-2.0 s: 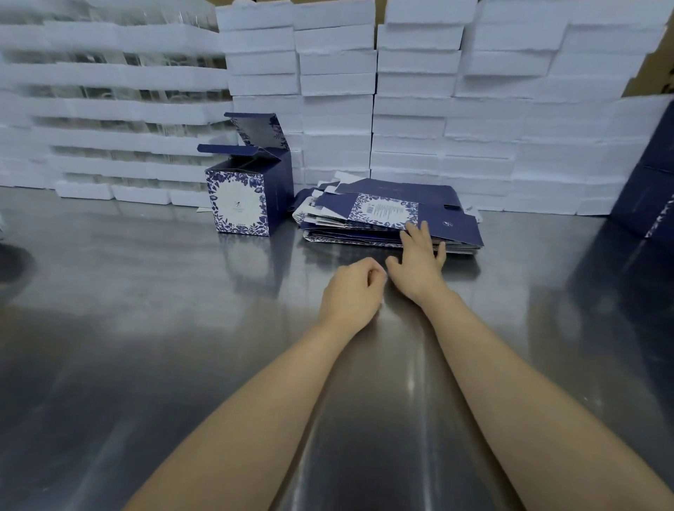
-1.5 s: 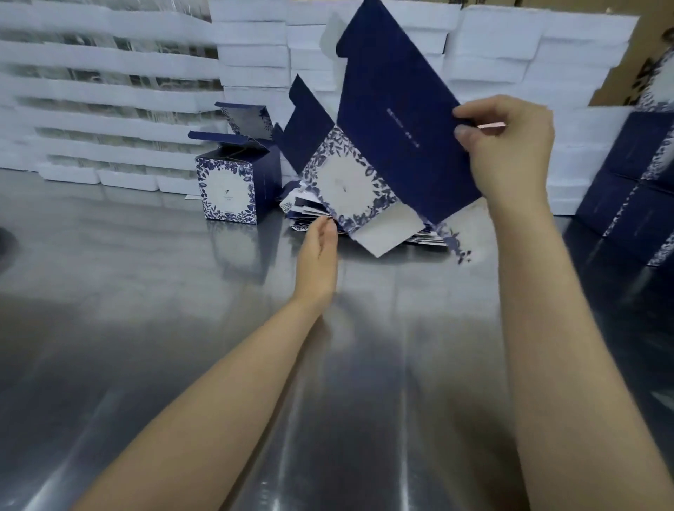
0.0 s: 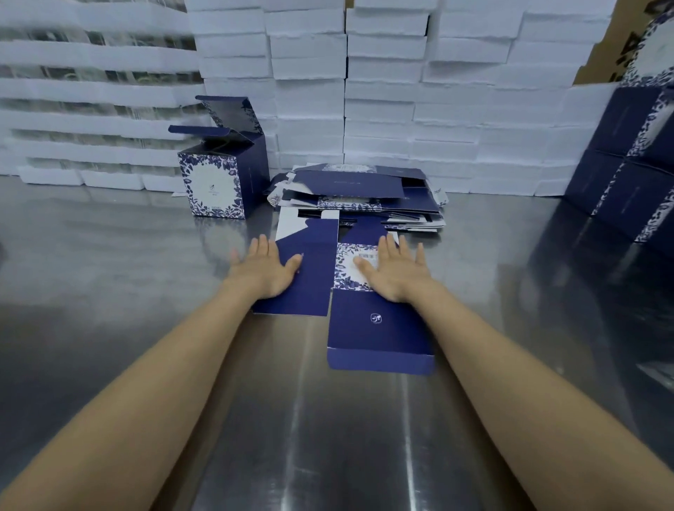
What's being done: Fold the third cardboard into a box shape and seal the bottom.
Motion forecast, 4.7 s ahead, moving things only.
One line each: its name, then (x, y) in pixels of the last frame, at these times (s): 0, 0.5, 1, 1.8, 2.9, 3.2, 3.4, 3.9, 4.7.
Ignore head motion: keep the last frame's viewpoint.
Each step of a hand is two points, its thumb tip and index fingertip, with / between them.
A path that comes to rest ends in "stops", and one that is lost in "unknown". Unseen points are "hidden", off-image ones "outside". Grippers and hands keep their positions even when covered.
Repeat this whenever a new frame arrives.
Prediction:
navy floral cardboard box: (342, 279) (344, 252) (340, 150) (328, 200) (346, 193) (336, 186) (343, 190) (343, 200) (317, 204)
left hand: (297, 255)/(267, 239) (265, 221)/(270, 207) (262, 193)/(275, 180) (286, 221)/(285, 217) (324, 229)/(307, 212) (304, 247)/(330, 222) (305, 246)/(322, 213) (309, 206)/(286, 165) (316, 227)/(257, 175)
right hand: (357, 258)/(385, 237) (382, 221)/(374, 216) (396, 203)/(384, 173) (400, 222)/(386, 202) (369, 221)/(376, 199) (370, 225)/(372, 186) (367, 228)/(395, 166) (349, 238)/(374, 212) (332, 246)/(356, 218)

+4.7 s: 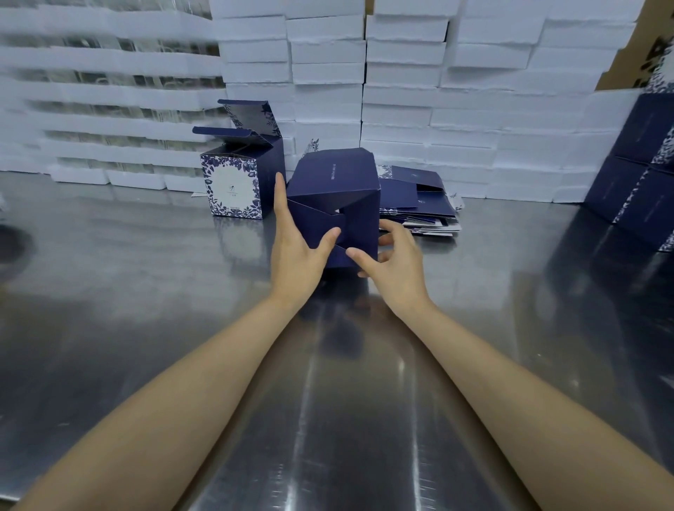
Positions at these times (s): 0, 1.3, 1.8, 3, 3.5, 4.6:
navy floral cardboard box: (335, 205) (358, 204) (365, 224) (370, 242) (373, 251) (378, 251)
left hand: (334, 228)/(278, 177) (322, 218)/(326, 193) (294, 231)/(299, 218) (338, 184)/(332, 200) (332, 198)/(321, 198) (330, 221)/(321, 230)
right hand: (349, 247)/(373, 220) (395, 225)/(391, 201) (426, 232)/(421, 217) (409, 216)/(402, 181) (407, 200)/(425, 203) (434, 216)/(435, 215)

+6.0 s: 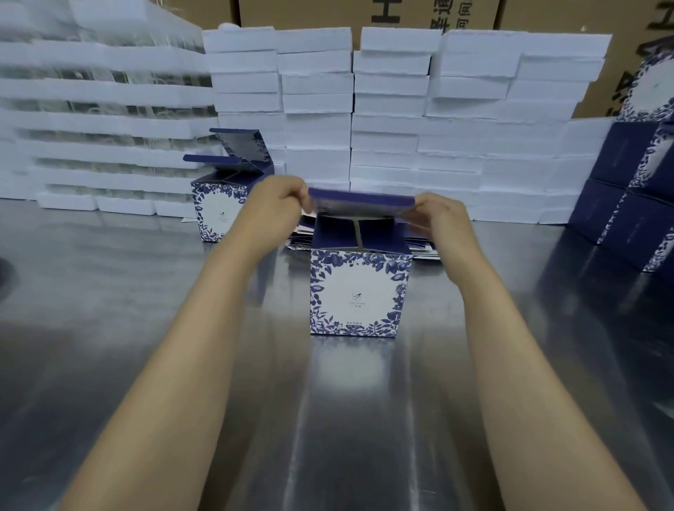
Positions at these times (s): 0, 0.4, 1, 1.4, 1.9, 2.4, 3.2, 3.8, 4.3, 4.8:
navy floral cardboard box: (358, 269) (359, 274) (356, 268) (360, 269) (345, 270) (352, 272) (354, 278) (346, 279) stops
left hand: (282, 212)/(314, 212) (352, 267)/(356, 236) (351, 191)/(354, 193) (346, 188)/(347, 186) (348, 185)/(349, 183) (350, 167)/(352, 198) (343, 211)/(338, 203) (354, 228)/(324, 226) (353, 227)/(331, 207) (348, 224)/(336, 225)
right hand: (417, 211)/(394, 205) (384, 217)/(378, 231) (374, 198)/(368, 206) (382, 191)/(377, 189) (393, 182)/(393, 193) (389, 194)/(392, 183) (371, 224)/(377, 233) (375, 236)/(373, 235) (374, 228)/(375, 231) (374, 244)/(360, 234)

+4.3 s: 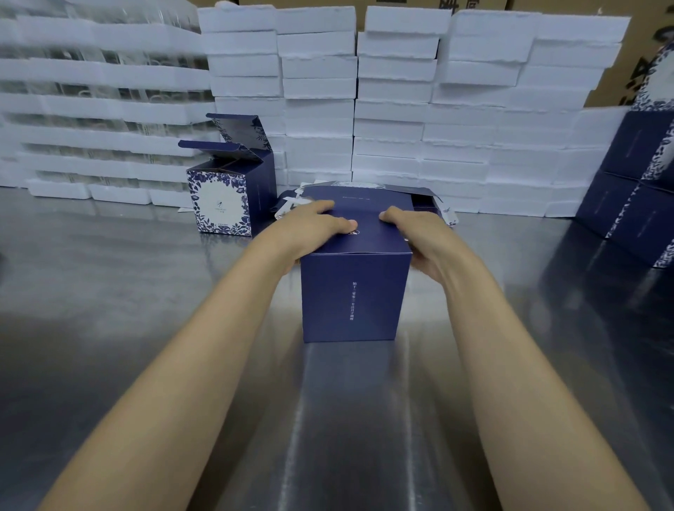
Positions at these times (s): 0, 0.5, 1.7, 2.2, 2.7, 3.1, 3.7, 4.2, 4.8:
navy floral cardboard box: (354, 274) (353, 275) (349, 277) (346, 278) (328, 266) (336, 271) (339, 274) (356, 287) (354, 290)
left hand: (357, 218)/(334, 197) (352, 215)/(339, 216) (341, 210)/(319, 187) (342, 218)/(336, 198) (292, 210)/(285, 212) (344, 213)/(310, 205) (348, 222)/(323, 212) (432, 266)/(388, 224) (423, 272)/(379, 229)
right hand: (379, 220)/(380, 222) (380, 237)/(365, 226) (382, 240)/(377, 224) (373, 217)/(379, 224) (365, 224)/(366, 232) (374, 234)/(365, 239) (372, 215)/(377, 228) (380, 214)/(390, 226) (386, 235)/(385, 235)

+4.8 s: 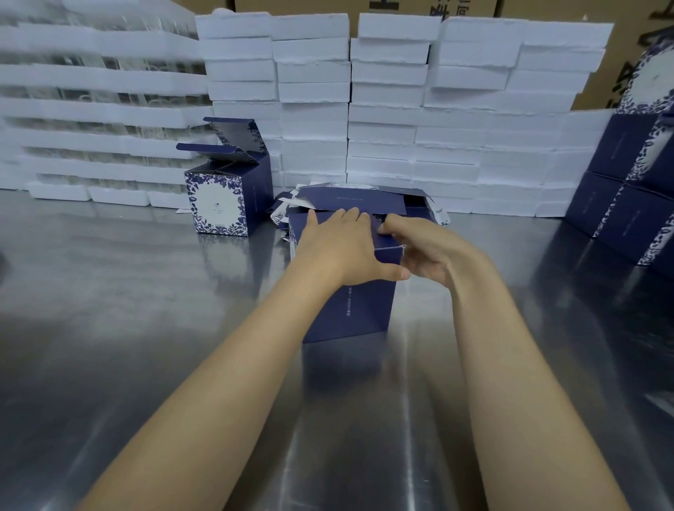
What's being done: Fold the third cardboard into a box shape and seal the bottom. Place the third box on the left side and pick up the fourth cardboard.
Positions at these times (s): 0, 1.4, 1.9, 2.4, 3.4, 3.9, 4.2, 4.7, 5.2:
navy floral cardboard box: (345, 287) (244, 239) (237, 216) (224, 213) (230, 223) (203, 222) (205, 218) (196, 215) (198, 217)
left hand: (411, 269)/(370, 228) (309, 259)/(291, 201) (243, 235)/(209, 216) (237, 223)/(224, 217) (181, 205)/(187, 204) (143, 217)/(166, 213) (184, 217)/(142, 216) (180, 236)/(139, 210) (336, 262)/(326, 236)
right hand: (375, 234)/(374, 234) (325, 290)/(309, 273) (315, 294)/(301, 290) (311, 291)/(299, 290) (234, 238)/(252, 202) (225, 263)/(213, 223) (231, 270)/(224, 227) (287, 274)/(271, 255) (369, 267)/(356, 249)

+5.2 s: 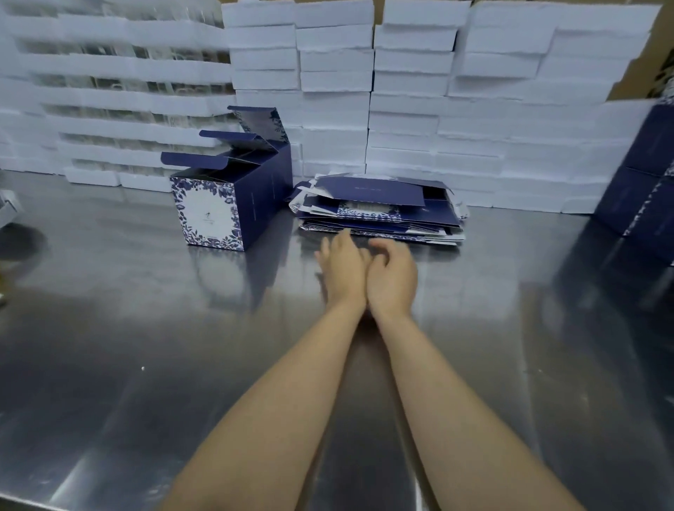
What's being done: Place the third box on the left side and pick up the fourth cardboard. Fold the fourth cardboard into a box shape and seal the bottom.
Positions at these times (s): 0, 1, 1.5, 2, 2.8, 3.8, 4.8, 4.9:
navy floral cardboard box: (374, 195) (375, 188) (337, 152) (369, 276) (371, 294) (386, 210) (427, 255) (421, 238)
left hand: (351, 251)/(342, 225) (354, 223)/(345, 224) (308, 211)/(324, 218) (338, 244)/(356, 245) (354, 274)/(327, 249) (351, 222)/(336, 182) (375, 248)/(387, 248) (374, 242)/(393, 240)
right hand: (384, 257)/(372, 239) (432, 196)/(423, 189) (445, 132)/(452, 136) (371, 226)/(369, 224) (392, 264)/(434, 249) (403, 169)/(400, 134) (402, 178)/(416, 202) (415, 169)/(420, 192)

